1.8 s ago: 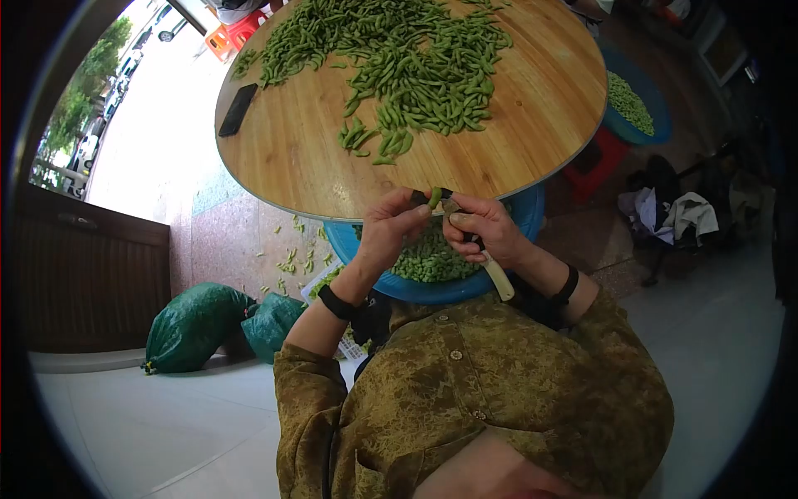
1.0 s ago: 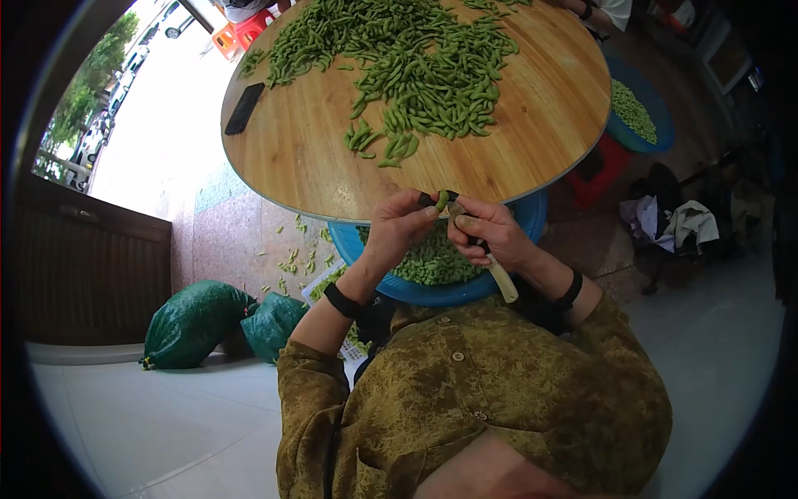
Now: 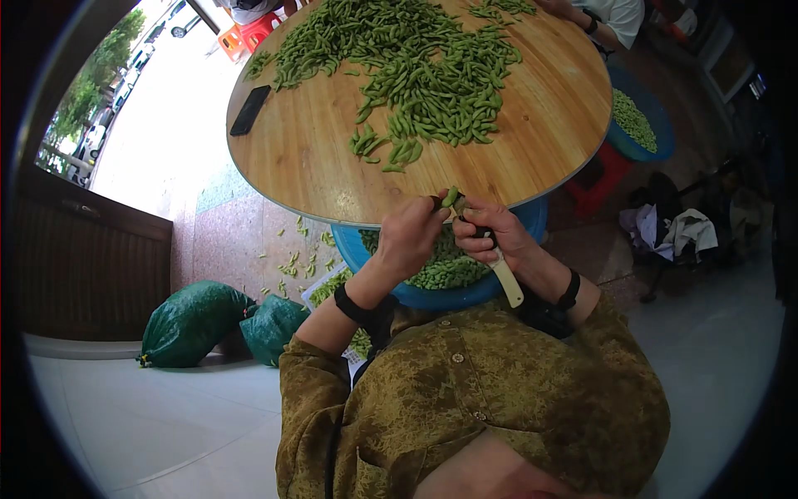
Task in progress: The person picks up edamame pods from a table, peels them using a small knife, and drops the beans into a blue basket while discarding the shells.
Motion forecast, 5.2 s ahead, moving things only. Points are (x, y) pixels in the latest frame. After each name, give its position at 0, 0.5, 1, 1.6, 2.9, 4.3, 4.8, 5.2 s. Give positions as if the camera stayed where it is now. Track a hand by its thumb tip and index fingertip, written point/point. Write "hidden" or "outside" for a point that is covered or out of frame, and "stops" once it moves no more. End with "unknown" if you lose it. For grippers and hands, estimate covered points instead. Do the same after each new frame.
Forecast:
small knife with cream handle: (495, 256) (490, 230) (472, 220) (464, 240) (489, 258) (487, 257) (490, 257) (494, 256)
green edamame pod: (449, 198) (455, 202) (458, 222) (452, 240) hidden hidden hidden hidden
green edamame pod: hidden hidden hidden hidden (369, 140) (447, 197) stops
left hand: (443, 213)/(438, 205) (443, 208)/(444, 220) (453, 233)/(446, 232) (453, 241)/(454, 234) (364, 145)/(356, 139) (438, 207)/(441, 203) (430, 203)/(438, 197) (441, 213)/(441, 200)
right hand: (469, 211)/(454, 206) (461, 213)/(459, 203) (466, 224)/(466, 209) (458, 247)/(459, 231) (465, 243)/(462, 239) (465, 221)/(442, 200) (468, 212)/(447, 206) (472, 209)/(453, 200)

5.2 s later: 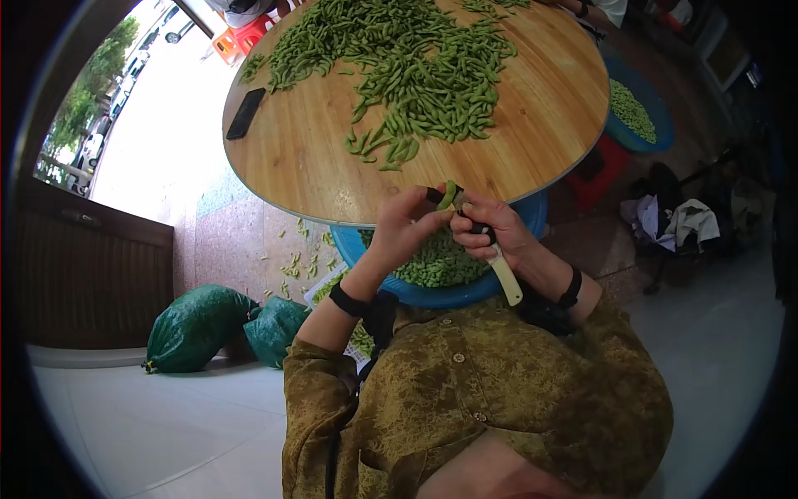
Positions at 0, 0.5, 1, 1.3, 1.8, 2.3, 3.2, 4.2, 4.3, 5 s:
small knife with cream handle: (494, 253) (489, 250) (488, 232) (479, 218) (477, 222) (488, 245) (491, 254) (489, 261) (488, 264) (488, 267)
green edamame pod: (448, 196) (445, 193) (452, 210) (453, 217) (443, 223) (445, 234) (454, 239) (433, 231) (438, 233) (440, 229)
left hand: (439, 211)/(438, 198) (430, 194)/(441, 206) (443, 215)/(438, 223) (446, 224)/(440, 232) (433, 234)/(433, 237) (430, 246)/(434, 238) (442, 240)/(438, 234) (432, 240)/(435, 241) (437, 242)/(439, 244) (434, 233)/(439, 231)
right hand: (470, 206)/(450, 198) (465, 211)/(454, 214) (460, 209)/(460, 207) (461, 219)/(464, 208) (457, 229)/(460, 220) (456, 237)/(457, 239) (461, 234)/(461, 239) (460, 238)/(449, 239) (460, 238)/(448, 241) (459, 239)/(441, 235)

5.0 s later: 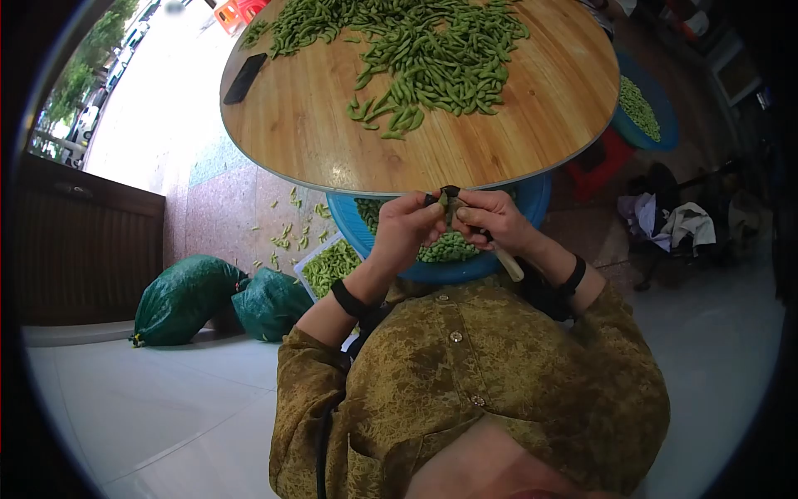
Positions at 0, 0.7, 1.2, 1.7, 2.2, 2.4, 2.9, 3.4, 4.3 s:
small knife with cream handle: (491, 243) (490, 234) (485, 236) (488, 226) (488, 234) (488, 234) (498, 230) (500, 233) (455, 190)
green edamame pod: hidden hidden hidden (413, 149) (444, 179) (444, 180) (452, 181) (449, 184) hidden
left hand: (436, 205)/(441, 203) (432, 205)/(432, 218) (380, 158)/(377, 151) (409, 157)/(405, 158) (435, 181)/(441, 180) (437, 183)/(440, 181) (441, 183)/(447, 178) (443, 195)/(438, 196) (445, 190)/(443, 185)
right hand: (463, 211)/(444, 206) (453, 212)/(451, 213) (450, 223)/(450, 222) (466, 188)/(446, 178) (466, 191)/(446, 195) (466, 193)/(440, 180) (474, 187)/(449, 182) (472, 192)/(450, 189) (459, 211)/(450, 196)

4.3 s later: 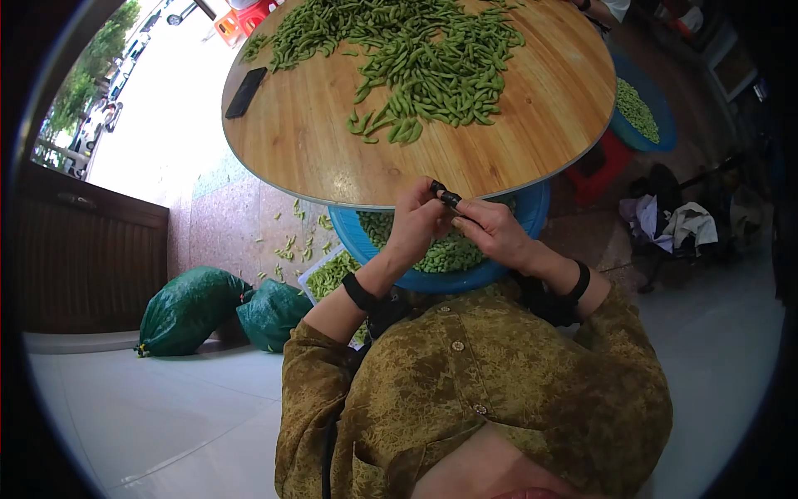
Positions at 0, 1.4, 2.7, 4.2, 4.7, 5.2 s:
small knife with cream handle: (454, 202) (493, 248) (489, 238) (496, 232) (469, 201) (460, 218)
green edamame pod: hidden (356, 124) (446, 175) (449, 181) (452, 199) (447, 220)
left hand: (444, 202)/(442, 197) (354, 118)/(344, 120) (433, 181)/(439, 181) (437, 181)/(440, 195) (445, 210)/(446, 213) (442, 235)/(438, 232)
right hand: (458, 222)/(449, 208) (462, 216)/(448, 215) (467, 194)/(444, 190) (474, 190)/(463, 194) (457, 210)/(462, 189) (453, 221)/(459, 208)

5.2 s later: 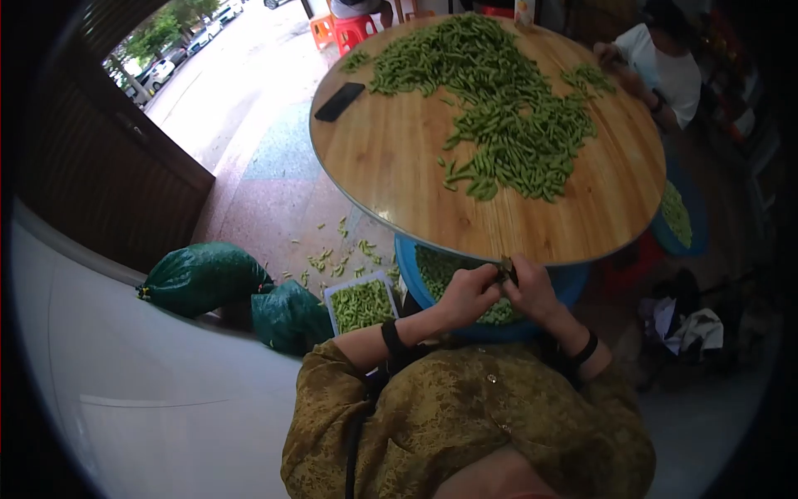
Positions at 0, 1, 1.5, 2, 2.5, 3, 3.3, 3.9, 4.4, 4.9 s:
small knife with cream handle: (512, 277) (540, 297) (533, 295) (533, 297) (543, 282) (538, 294) (540, 295) (543, 297) (539, 292) (531, 260)
green edamame pod: hidden hidden hidden hidden (506, 196) (515, 234) (517, 238) (517, 239) (517, 240) (514, 261)
left hand: (496, 287)/(493, 283) (464, 167)/(459, 160) (463, 173)/(453, 168) (470, 163)/(461, 162) (499, 208)/(497, 200) (506, 243)/(506, 239) (507, 245)/(507, 238) (512, 249)/(507, 241) (507, 241)/(509, 254) (509, 266)/(505, 269)
right hand: (506, 278)/(515, 269) (523, 262)/(520, 269) (523, 260)/(508, 252) (522, 261)/(508, 252) (539, 246)/(523, 225) (530, 255)/(511, 236) (531, 258)/(513, 239) (533, 252)/(516, 242) (528, 258)/(518, 259) (519, 263)/(528, 248)

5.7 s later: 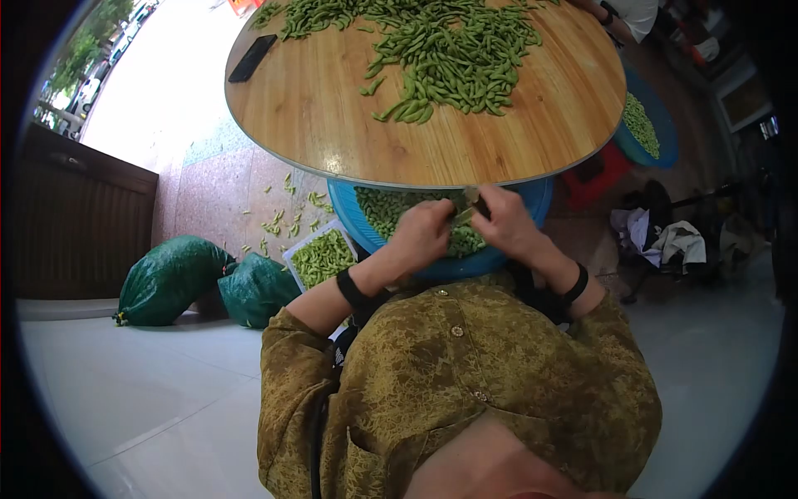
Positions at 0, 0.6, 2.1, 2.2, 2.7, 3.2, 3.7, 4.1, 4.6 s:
small knife with cream handle: (481, 207) (470, 220) (499, 225) (495, 225) (506, 223) (503, 225) (499, 209) (500, 212) (505, 227)
green edamame pod: hidden hidden (462, 156) (462, 155) (464, 159) (465, 150) (463, 171) (461, 184) (468, 199)
left hand: (445, 223)/(450, 213) (330, 208)/(325, 205) (448, 165)/(454, 158) (448, 166)/(452, 157) (453, 168)/(455, 163) (448, 156)/(443, 171) (452, 174)/(452, 190) (452, 178)/(454, 189) (470, 205)/(469, 192)
right hand: (473, 214)/(482, 203) (457, 226)/(464, 215) (480, 183)/(457, 161) (476, 180)/(455, 159) (484, 177)/(466, 173) (486, 173)/(460, 160) (474, 168)/(471, 171) (474, 181)/(471, 183) (477, 197)/(476, 206)

